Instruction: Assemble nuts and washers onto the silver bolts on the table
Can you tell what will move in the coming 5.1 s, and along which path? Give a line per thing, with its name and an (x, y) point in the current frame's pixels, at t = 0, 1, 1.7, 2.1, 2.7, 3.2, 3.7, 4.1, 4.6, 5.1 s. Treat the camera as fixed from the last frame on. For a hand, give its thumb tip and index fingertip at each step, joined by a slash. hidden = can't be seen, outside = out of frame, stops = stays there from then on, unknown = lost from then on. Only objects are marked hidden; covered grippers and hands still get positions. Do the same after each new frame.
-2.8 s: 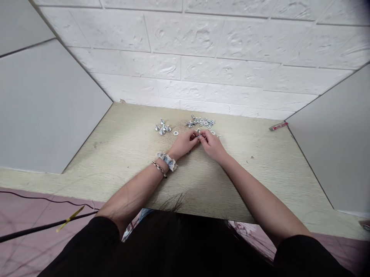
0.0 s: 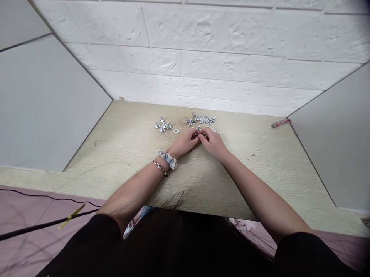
right hand: (200, 136)/(198, 135) (200, 135)/(198, 135) (201, 133)/(204, 140) (201, 136)/(197, 132) (198, 134)/(205, 144) (202, 137)/(199, 132) (200, 135)/(203, 138) (203, 130)/(207, 141) (201, 136)/(197, 132) (199, 133)/(203, 141)

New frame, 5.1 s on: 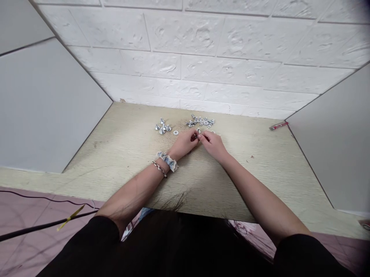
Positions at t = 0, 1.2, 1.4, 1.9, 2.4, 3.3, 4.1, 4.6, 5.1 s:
left hand: (198, 139)/(199, 138) (200, 138)/(201, 141) (202, 134)/(198, 140) (202, 135)/(199, 135) (204, 140)/(200, 131) (199, 131)/(197, 130) (204, 138)/(200, 127) (201, 133)/(197, 126) (203, 137)/(199, 126)
right hand: (199, 135)/(202, 142) (199, 136)/(207, 143) (200, 139)/(202, 144) (198, 140)/(197, 132) (196, 142)/(191, 135) (198, 139)/(202, 137) (196, 141)/(191, 135) (197, 138)/(195, 137) (197, 141)/(191, 135)

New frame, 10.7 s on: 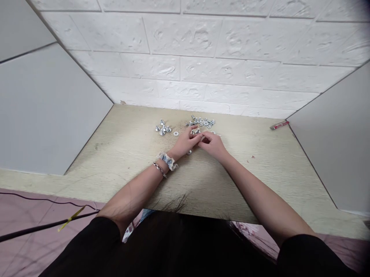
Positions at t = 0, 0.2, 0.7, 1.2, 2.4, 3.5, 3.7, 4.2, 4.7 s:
silver bolt: (199, 134) (199, 134) (199, 134) (199, 134) (198, 134) (198, 132) (196, 139) (193, 143) (195, 140)
left hand: (202, 135)/(199, 127) (202, 134)/(199, 127) (203, 137)/(201, 133) (202, 136)/(198, 127) (196, 128)/(200, 134) (193, 133)/(197, 132) (195, 130)/(200, 135) (197, 135)/(200, 141) (197, 134)/(199, 138)
right hand: (198, 142)/(194, 138) (198, 140)/(195, 139) (199, 141)/(196, 140) (199, 140)/(195, 138) (204, 139)/(197, 138) (205, 134)/(198, 134) (201, 138)/(194, 137) stops

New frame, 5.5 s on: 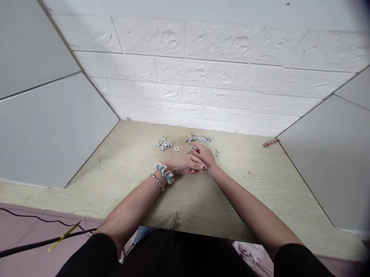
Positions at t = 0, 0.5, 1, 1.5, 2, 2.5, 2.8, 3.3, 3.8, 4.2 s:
silver bolt: hidden hidden (192, 163) (193, 161) (202, 153) (201, 154) (200, 154) (197, 149) hidden hidden
flat silver washer: (189, 167) (189, 167) (191, 162) (193, 156) (195, 150) (195, 151) (195, 149) (195, 148) hidden hidden
left hand: (205, 169)/(205, 170) (192, 142)/(191, 145) (181, 139)/(182, 141) (186, 138)/(181, 146) (196, 145)/(190, 153) (197, 148)/(188, 157) (198, 149)/(190, 158) stops
right hand: (192, 150)/(190, 146) (200, 146)/(199, 146) (187, 169)/(187, 167) (187, 166)/(190, 165) (194, 150)/(194, 152) (194, 152)/(192, 153) (194, 153)/(193, 148) (198, 150)/(194, 145) (196, 150)/(190, 150) (198, 148)/(193, 149)

